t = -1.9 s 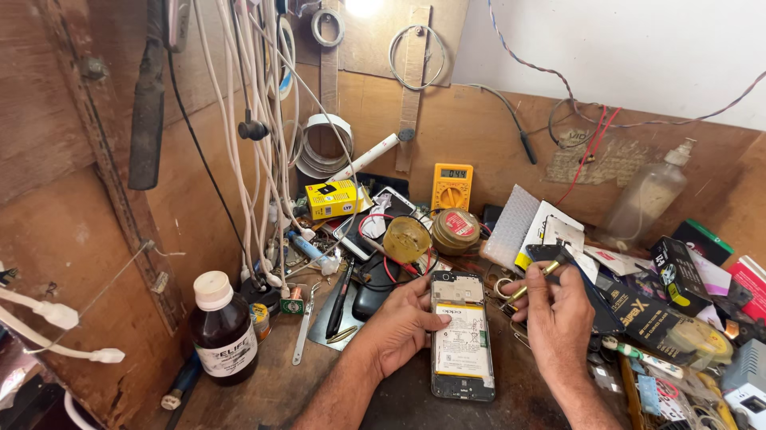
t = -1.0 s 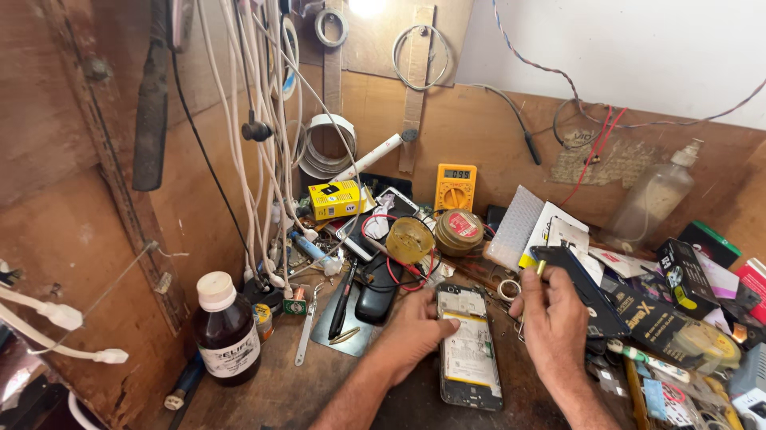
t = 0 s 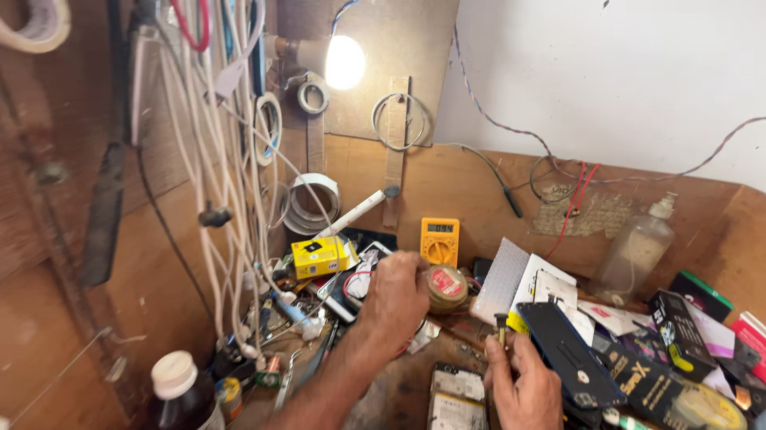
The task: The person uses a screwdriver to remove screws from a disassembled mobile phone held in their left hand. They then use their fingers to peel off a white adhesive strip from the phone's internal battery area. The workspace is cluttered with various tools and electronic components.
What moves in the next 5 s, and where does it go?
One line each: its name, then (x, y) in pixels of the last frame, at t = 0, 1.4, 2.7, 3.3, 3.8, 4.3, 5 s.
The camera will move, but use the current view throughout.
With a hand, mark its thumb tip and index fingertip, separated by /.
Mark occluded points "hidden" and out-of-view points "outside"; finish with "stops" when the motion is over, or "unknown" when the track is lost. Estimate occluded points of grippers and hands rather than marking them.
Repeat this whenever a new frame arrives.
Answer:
opened smartphone with exposed battery: (458, 406) (458, 406) (458, 406) (458, 406) (451, 390) (445, 382) (436, 371)
brass precision screwdriver: (502, 333) (510, 330) (503, 329) (519, 346) (522, 343) (521, 349) (520, 364)
left hand: (427, 279)/(423, 269) (435, 258)/(438, 257) (445, 258)/(434, 251) (449, 358)/(432, 331) (433, 381)/(411, 365) (433, 378)/(433, 360) (428, 367)/(437, 346)
right hand: (491, 341)/(496, 338) (499, 333)/(503, 338) (494, 335)/(500, 335) (508, 340)/(511, 340) (512, 344)/(512, 349) (513, 344)/(513, 346) (524, 344)/(526, 344)

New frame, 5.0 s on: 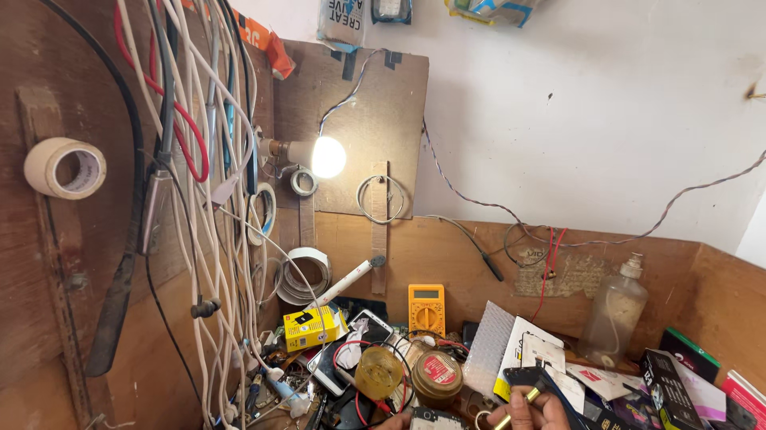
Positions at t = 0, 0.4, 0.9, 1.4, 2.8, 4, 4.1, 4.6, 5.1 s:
opened smartphone with exposed battery: (436, 422) (442, 427) (439, 426) (440, 429) outside outside outside outside (430, 424)
brass precision screwdriver: (515, 411) (506, 416) (506, 419) (499, 423) outside outside (488, 429) outside (508, 425)
left hand: (429, 418)/(438, 396) (425, 417)/(440, 393) (422, 413)/(441, 394) (418, 413)/(436, 396) (408, 419)/(421, 406) outside/(418, 395) outside/(417, 393) outside/(417, 402) outside/(417, 388)
right hand: (516, 391)/(519, 391) (500, 400)/(533, 380) (488, 406)/(521, 384) (484, 405)/(520, 390) (488, 417)/(525, 418) (488, 410)/(515, 412) (489, 410)/(516, 411) (486, 410)/(516, 405) (483, 407)/(519, 404)

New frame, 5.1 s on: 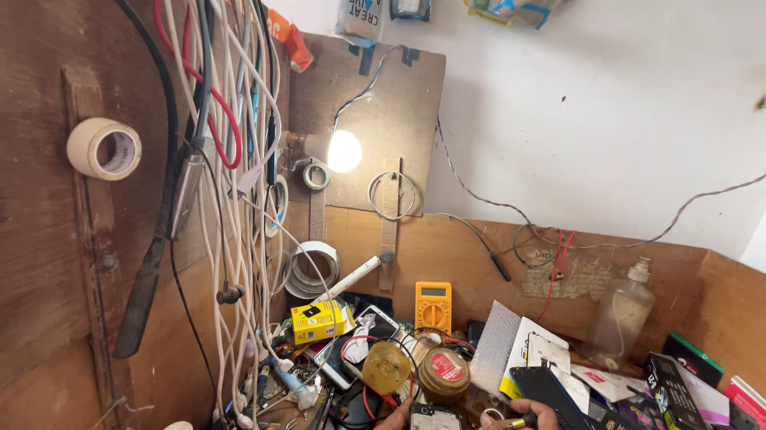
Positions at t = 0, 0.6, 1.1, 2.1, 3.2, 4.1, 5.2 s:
opened smartphone with exposed battery: (434, 420) (437, 428) outside outside outside outside outside
brass precision screwdriver: (511, 424) (494, 426) (491, 422) (506, 409) outside outside (467, 428)
left hand: outside/(420, 386) (416, 429)/(420, 391) outside/(429, 386) outside/(428, 390) outside/(432, 392) outside/(435, 391) outside/(439, 394)
right hand: (486, 406)/(522, 404) (488, 406)/(516, 401) (483, 411)/(505, 401) (509, 397)/(528, 378) outside outside outside

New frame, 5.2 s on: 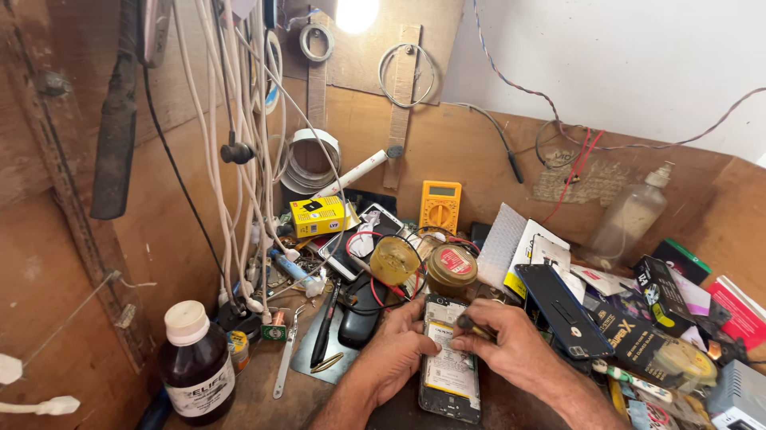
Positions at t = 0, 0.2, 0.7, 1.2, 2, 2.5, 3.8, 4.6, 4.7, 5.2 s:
opened smartphone with exposed battery: (449, 360) (449, 362) (448, 361) (445, 357) (438, 333) (448, 338) (458, 338) (457, 342) stops
brass precision screwdriver: (472, 327) (465, 326) (470, 322) (474, 330) (465, 335) (472, 339) (485, 332) stops
left hand: (436, 351)/(441, 298) (436, 355)/(443, 301) (435, 355)/(445, 304) (433, 357)/(444, 300) (423, 319)/(438, 311) (422, 317)/(442, 314) (413, 327)/(455, 303) (448, 361)/(460, 303) stops
right hand: (455, 344)/(462, 331) (453, 341)/(470, 334) (456, 329)/(468, 322) (452, 352)/(451, 323) (453, 335)/(454, 326) (455, 347)/(460, 338) (466, 341)/(473, 332) (468, 333)/(482, 314) (469, 333)/(482, 318) (465, 331)/(474, 328)

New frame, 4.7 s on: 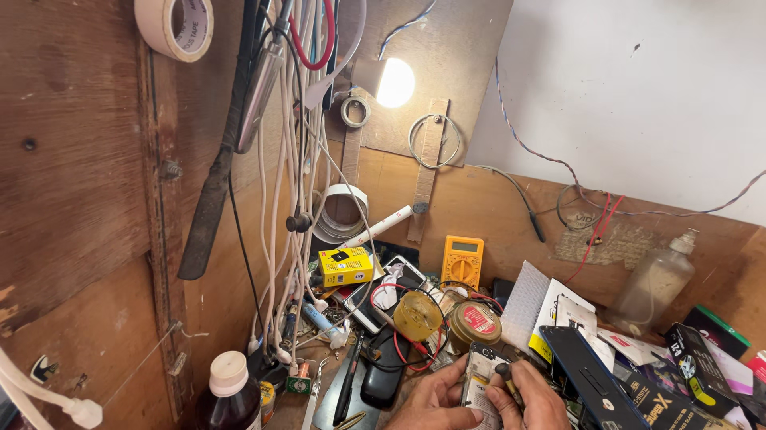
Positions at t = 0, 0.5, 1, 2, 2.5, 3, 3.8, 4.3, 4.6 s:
opened smartphone with exposed battery: (482, 397) (482, 399) (481, 399) (481, 397) (482, 398) (481, 399) (482, 413) stops
brass precision screwdriver: (510, 385) (513, 383) (512, 383) (516, 381) (518, 380) (518, 377) (516, 373) (504, 367) (505, 365)
right hand: (493, 387)/(507, 371) (489, 384)/(499, 382) (489, 384)/(498, 383) (491, 378)/(497, 384) (494, 377)/(499, 385) (496, 376)/(499, 378) (483, 378)/(491, 369) (476, 379)/(490, 375) (482, 369)/(496, 370)

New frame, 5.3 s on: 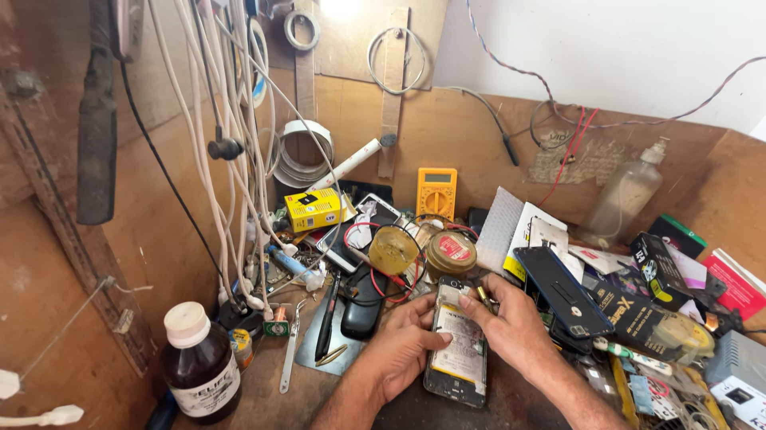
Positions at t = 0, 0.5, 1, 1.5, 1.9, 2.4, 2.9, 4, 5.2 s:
brass precision screwdriver: (485, 297) (486, 300) (487, 309) (509, 307) (497, 297) (496, 305) (495, 312) (503, 318) (544, 340)
right hand: (464, 301)/(475, 300) (463, 300)/(473, 301) (460, 317)/(472, 307) (481, 304)/(480, 301) (464, 301)/(483, 296) (451, 308)/(485, 299) (447, 318)/(485, 300) (465, 319)/(482, 321) (548, 284)/(526, 292)

